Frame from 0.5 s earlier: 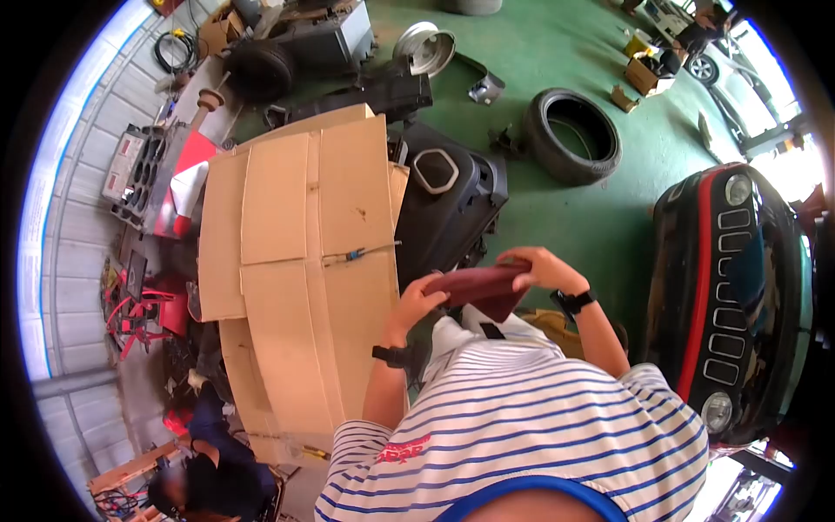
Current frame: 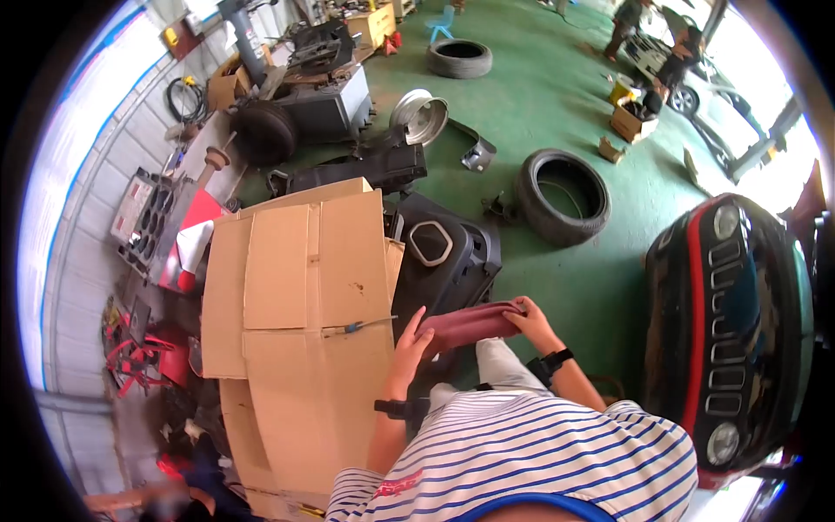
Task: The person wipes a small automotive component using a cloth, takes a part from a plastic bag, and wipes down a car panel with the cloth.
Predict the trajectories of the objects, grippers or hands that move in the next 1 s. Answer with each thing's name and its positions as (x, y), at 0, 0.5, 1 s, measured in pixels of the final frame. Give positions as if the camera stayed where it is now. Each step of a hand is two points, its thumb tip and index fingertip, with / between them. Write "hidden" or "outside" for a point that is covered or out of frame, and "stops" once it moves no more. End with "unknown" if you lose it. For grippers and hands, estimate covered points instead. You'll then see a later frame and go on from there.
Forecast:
maroon cloth: (471, 325) (491, 263) (503, 274)
left hand: (431, 329)/(421, 307) (466, 277)/(447, 271) (487, 300)/(482, 301)
right hand: (505, 314)/(508, 305) (523, 241)/(515, 226) (522, 248)/(518, 249)

